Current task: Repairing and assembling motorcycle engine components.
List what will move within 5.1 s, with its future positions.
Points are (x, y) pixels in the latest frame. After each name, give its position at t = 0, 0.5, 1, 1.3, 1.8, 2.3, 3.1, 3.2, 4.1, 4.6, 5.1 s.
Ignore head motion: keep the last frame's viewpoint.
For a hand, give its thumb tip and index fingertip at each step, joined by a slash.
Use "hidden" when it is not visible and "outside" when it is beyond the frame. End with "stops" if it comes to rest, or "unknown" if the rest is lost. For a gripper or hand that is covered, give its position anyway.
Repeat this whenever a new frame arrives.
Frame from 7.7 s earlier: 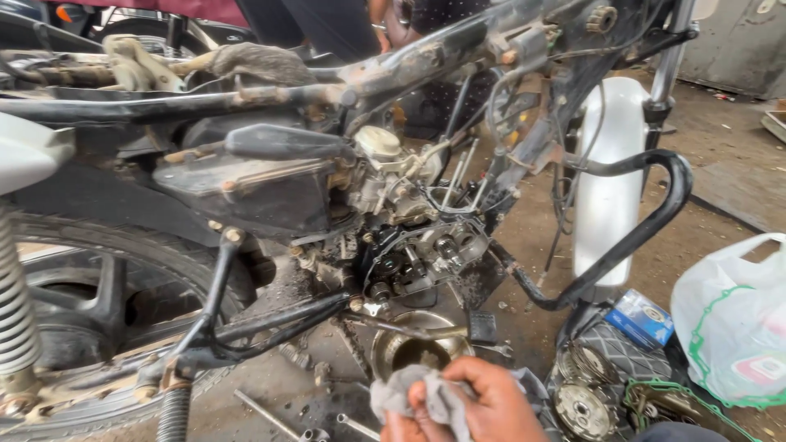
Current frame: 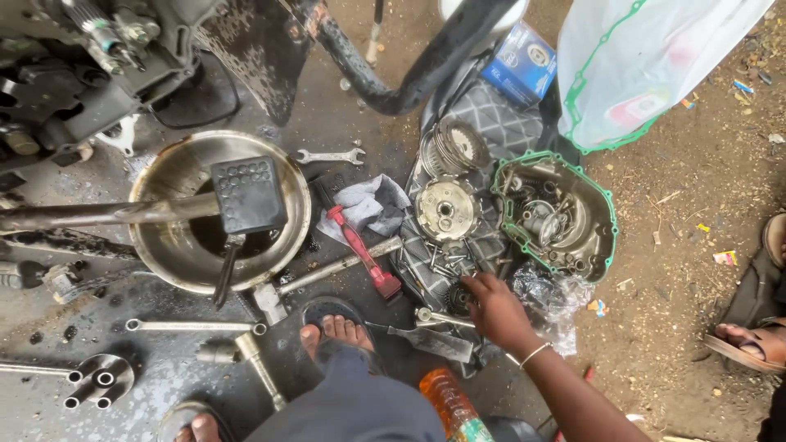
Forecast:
small dark gear: (459, 298) (463, 268) (469, 219) (280, 183) (280, 160) (277, 159) hidden hidden (266, 164) (267, 156) (265, 151)
right hand: (469, 307)/(465, 275) (474, 311)/(467, 290) (445, 261)/(432, 231) (251, 218)/(208, 197) (244, 170)/(245, 128) (227, 171)/(232, 134) (301, 210)/(305, 187) (307, 207)/(309, 182) (231, 168)/(217, 138) (240, 153)/(238, 133) (235, 145)/(236, 127)

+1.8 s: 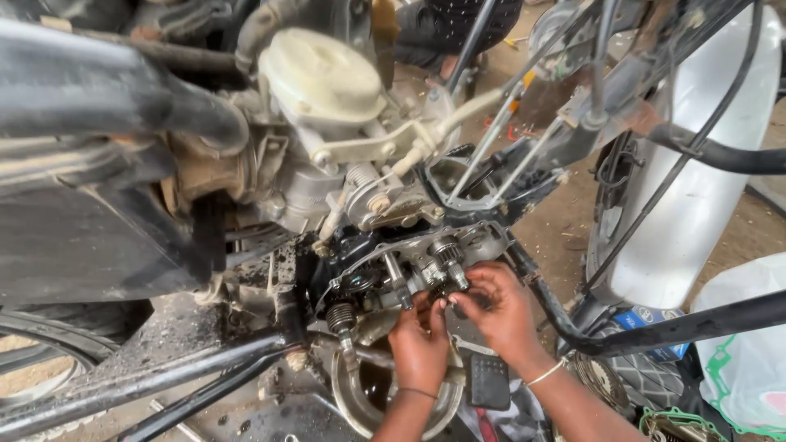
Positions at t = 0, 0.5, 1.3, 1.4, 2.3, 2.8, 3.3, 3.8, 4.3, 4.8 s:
small dark gear: (442, 295) (440, 291) hidden hidden (441, 288) (442, 283) (446, 279) hidden hidden hidden
left hand: (441, 305)/(430, 295) (442, 306)/(432, 297) (432, 308)/(412, 304) (429, 307)/(411, 304) (426, 293)/(415, 290) (424, 300)/(413, 295) (428, 291)/(415, 295) (415, 292)/(401, 290) outside/(216, 415) outside/(229, 402)
right hand: (456, 298)/(468, 277) (456, 297)/(468, 280) (449, 335)/(458, 319) (453, 334)/(460, 316) (451, 295)/(453, 278) (456, 288)/(459, 277) (455, 283)/(458, 273) (499, 345)/(495, 340) outside (575, 397)/(585, 416)

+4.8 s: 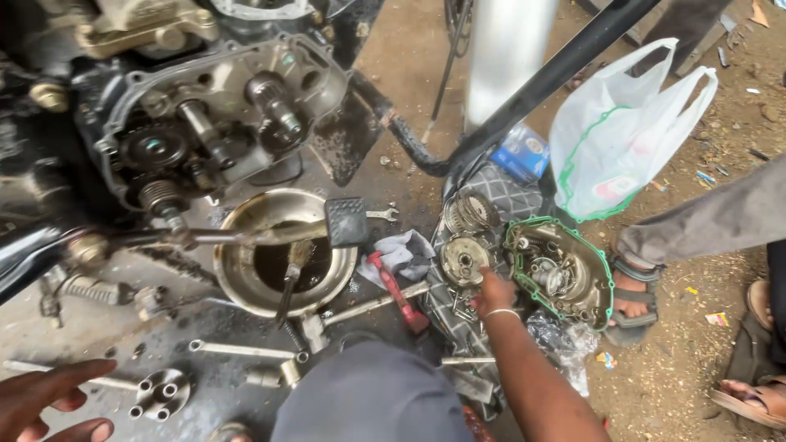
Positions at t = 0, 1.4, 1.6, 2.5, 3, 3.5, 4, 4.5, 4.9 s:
round steel bowl: (285, 253) (285, 253) (285, 253) (262, 278) (229, 320) (281, 301) (323, 272) (302, 267) (302, 267)
red-handled tool: (398, 295) (398, 295) (398, 295) (398, 295) (372, 267) (429, 285) (489, 333) (480, 329) (469, 324)
metal hammer: (350, 313) (350, 313) (350, 313) (350, 313) (350, 313) (376, 331) (432, 355) (403, 313) (403, 313)
small metal sleeve: hidden hidden (482, 274) hidden hidden hidden hidden (409, 299) (306, 293)
left hand: (119, 415)/(112, 366) (222, 404)/(224, 374) (272, 353)/(256, 352) (242, 337)/(232, 352) (189, 377)/(179, 403) (244, 348)/(230, 358) (297, 314)/(292, 321) (284, 315)/(264, 315) (306, 291)/(314, 303)
right hand: (483, 264)/(494, 278) (478, 283)/(490, 279) (473, 282)/(488, 274) (480, 269)/(477, 257) (368, 314)/(368, 306) (435, 341)/(433, 332) (488, 368)/(489, 365) (413, 304)/(411, 286) (404, 285)/(401, 277)

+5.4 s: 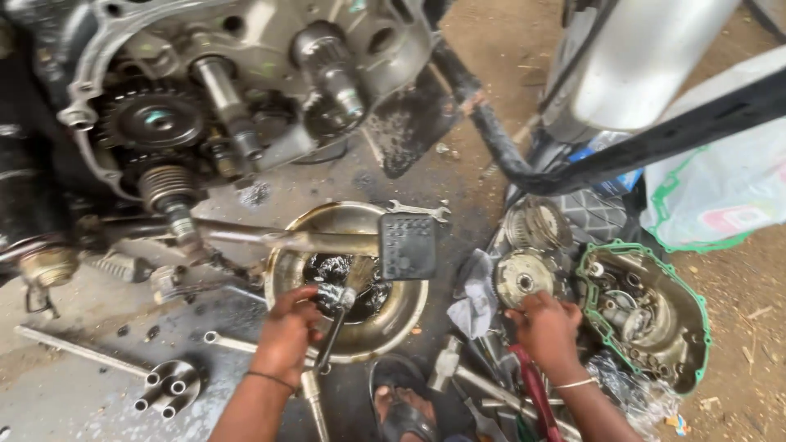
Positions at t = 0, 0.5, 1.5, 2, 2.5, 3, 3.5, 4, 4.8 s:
black-handled cleaning brush: (340, 313) (340, 313) (339, 332) (339, 341) (351, 328) (343, 344) (365, 322) (354, 344) (380, 333)
small metal sleeve: (329, 295) (315, 315) hidden hidden hidden hidden (334, 290) (333, 295) (331, 303)
left hand: (315, 312)/(314, 292) (324, 319)/(324, 299) (334, 303)/(339, 306) (298, 284)/(340, 279) (313, 277)/(337, 275) (324, 278)/(340, 273) (339, 289)/(336, 279) (324, 287)/(346, 288) (312, 285)/(342, 289)
right hand: (511, 315)/(520, 307) (531, 314)/(534, 309) (389, 343)/(384, 339) (352, 347)/(346, 323) (353, 344)/(343, 322) (363, 353)/(347, 332) (380, 337)/(363, 319) (368, 337)/(358, 322) (375, 338)/(361, 322)

